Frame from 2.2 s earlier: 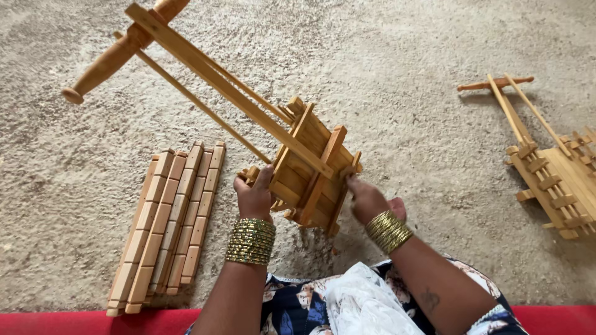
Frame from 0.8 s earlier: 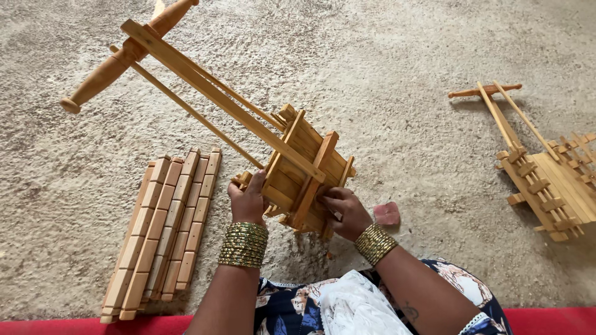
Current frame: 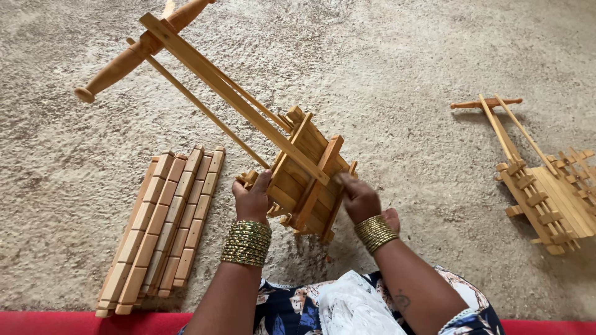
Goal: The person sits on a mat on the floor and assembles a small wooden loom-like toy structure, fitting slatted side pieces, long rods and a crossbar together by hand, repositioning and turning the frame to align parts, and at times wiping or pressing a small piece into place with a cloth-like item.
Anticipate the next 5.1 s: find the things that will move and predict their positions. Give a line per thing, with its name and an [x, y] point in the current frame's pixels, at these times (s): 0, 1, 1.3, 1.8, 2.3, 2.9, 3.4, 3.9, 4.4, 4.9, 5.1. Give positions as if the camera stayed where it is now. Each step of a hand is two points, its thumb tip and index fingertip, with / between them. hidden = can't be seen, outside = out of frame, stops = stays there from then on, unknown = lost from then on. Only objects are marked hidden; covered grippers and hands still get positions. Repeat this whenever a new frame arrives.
small brown sandpaper piece: [340, 177] [313, 211] [341, 179] [332, 184] hidden hidden hidden [295, 193] [306, 176] [316, 158] hidden
right hand: [343, 181]/[340, 173] [317, 217]/[305, 213] [335, 186]/[331, 180] [332, 201]/[327, 189] [332, 193]/[329, 179] [308, 218]/[300, 212] [291, 218]/[285, 221] [287, 208]/[286, 205] [290, 199]/[293, 188] [315, 166]/[316, 164] [324, 164]/[316, 164]

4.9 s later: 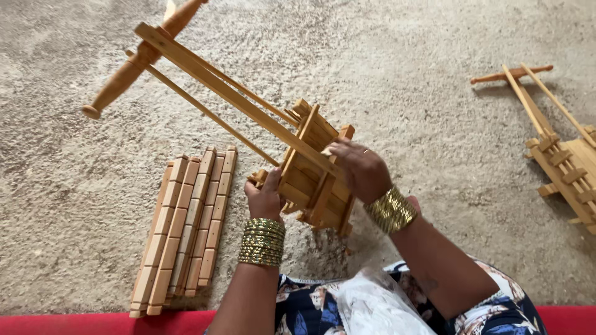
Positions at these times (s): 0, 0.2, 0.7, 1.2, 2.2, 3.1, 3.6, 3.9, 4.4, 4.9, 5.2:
wooden toy bullock cart: [304, 157] [304, 158] [309, 158] [310, 157] [314, 155] [316, 151] [317, 149] [316, 153] [320, 151] [325, 147] [327, 141]
small brown sandpaper piece: [329, 150] hidden hidden hidden hidden [322, 100] [328, 97] [323, 117] [324, 140] [314, 157] [316, 150]
left hand: [277, 169]/[263, 172] [277, 172]/[262, 178] [280, 171]/[264, 176] [283, 171]/[264, 176] [289, 168]/[267, 175] [293, 167]/[268, 173] [295, 165]/[270, 171] [293, 163]/[274, 170] [284, 160]/[272, 165] [275, 161]/[269, 169] [276, 159]/[281, 159]
right hand: [329, 157]/[329, 156] [337, 155]/[329, 156] [337, 156]/[331, 157] [340, 122]/[331, 110] [343, 124]/[334, 114] [323, 104]/[320, 107] [327, 107]/[322, 108] [324, 135]/[317, 131] [325, 154]/[317, 147] [315, 176]/[303, 167] [319, 170]/[304, 163]

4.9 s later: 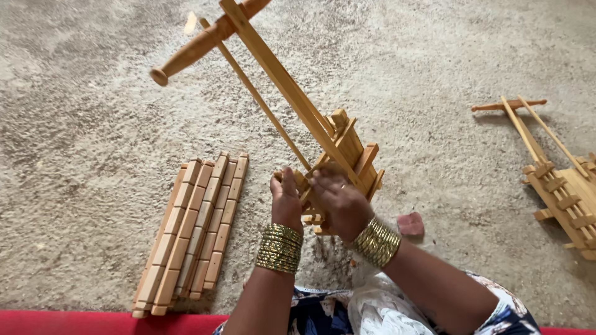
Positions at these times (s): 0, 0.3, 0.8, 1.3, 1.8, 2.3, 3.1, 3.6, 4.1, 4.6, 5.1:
wooden toy bullock cart: [333, 160] [336, 155] [345, 158] [342, 162] [343, 167] [351, 168] [339, 166] [333, 164] [331, 167] [324, 168] [329, 173]
small brown sandpaper piece: [323, 169] [327, 161] [326, 172] [328, 198] [332, 211] [336, 209] [352, 195] [345, 195] [347, 203] [357, 208] [362, 197]
left hand: [286, 170]/[276, 179] [286, 169]/[290, 169] [300, 168]/[291, 168] [298, 168]/[291, 168] [300, 170]/[294, 169] [311, 169]/[300, 165] [295, 170]/[286, 167] [291, 172]/[285, 169] [305, 181]/[278, 171] [300, 186]/[278, 177] [316, 205]/[286, 188]
right hand: [323, 188]/[312, 178] [329, 182]/[315, 173] [343, 180]/[328, 175] [344, 200]/[332, 199] [334, 223]/[329, 224] [342, 216]/[337, 208] [353, 206]/[343, 207] [347, 204]/[344, 199] [341, 212]/[342, 211] [352, 206]/[353, 206] [365, 178]/[365, 178]

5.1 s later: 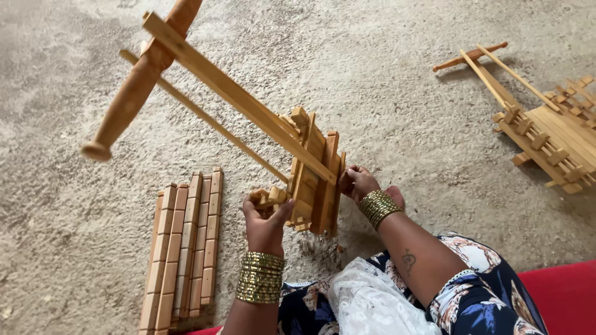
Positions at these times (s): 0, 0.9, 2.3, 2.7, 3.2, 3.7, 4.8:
wooden toy bullock cart: [301, 167] [307, 173] [282, 192] [277, 190] [277, 186] [276, 186] [284, 182]
small brown sandpaper piece: [346, 181] [375, 172] [359, 190] [357, 193] [357, 195] [355, 203] [293, 207]
left hand: [293, 202]/[265, 191] [251, 195]/[243, 180] [206, 235]/[219, 220] [190, 220]/[214, 215] [220, 199]/[219, 195] [226, 202]/[217, 195] [248, 205]/[230, 178]
right hand: [344, 162]/[344, 163] [383, 151]/[380, 148] [368, 173]/[362, 168] [365, 175]/[349, 162] [365, 179]/[348, 165] [360, 188]/[349, 186] [296, 215]/[291, 206]

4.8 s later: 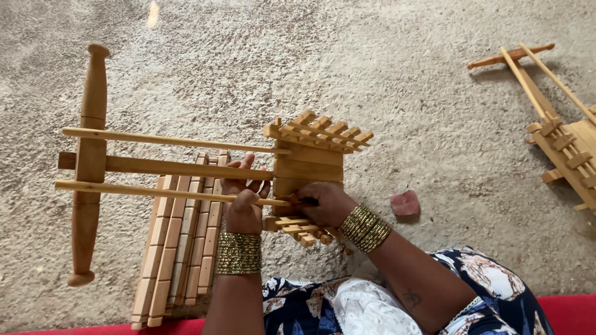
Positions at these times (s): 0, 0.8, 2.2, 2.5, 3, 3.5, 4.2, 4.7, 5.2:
wooden toy bullock cart: [293, 173] [293, 176] [298, 175] [301, 175] [319, 154] [305, 144] [297, 154] [290, 171] [197, 180]
small brown sandpaper piece: [300, 200] [316, 176] [322, 157] [300, 144] [245, 122] [292, 150] [277, 174] [332, 189] [246, 194]
left hand: [254, 194]/[237, 163] [259, 194]/[242, 162] [264, 196]/[249, 159] [280, 193]/[263, 154] [288, 172]/[282, 144] [301, 174]/[275, 146] [294, 160]/[276, 142] [274, 178]/[267, 170] [198, 195]/[203, 191]
right hand: [302, 208]/[297, 198] [321, 185]/[313, 176] [330, 165]/[320, 153] [309, 160]/[300, 145] [260, 152]/[243, 135] [298, 159]/[289, 144] [291, 186]/[277, 185] [345, 197]/[332, 186] [260, 193]/[243, 193]

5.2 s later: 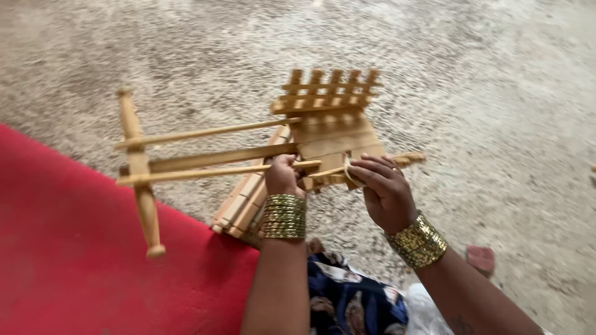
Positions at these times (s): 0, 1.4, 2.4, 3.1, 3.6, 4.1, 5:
wooden toy bullock cart: [317, 140] [218, 149] [211, 141] stops
small brown sandpaper piece: [352, 171] [239, 158] [433, 237] [498, 279] hidden hidden hidden
left hand: [289, 156]/[293, 155] [210, 183]/[217, 182] [185, 201]/[190, 197] [379, 241]/[380, 231] [355, 235]/[354, 226] [346, 239]/[346, 230] [388, 236]/[386, 224]
right hand: [364, 177]/[351, 169] [256, 168]/[239, 164] [450, 241]/[442, 232] [502, 272]/[501, 268] outside outside [556, 297]/[563, 284]

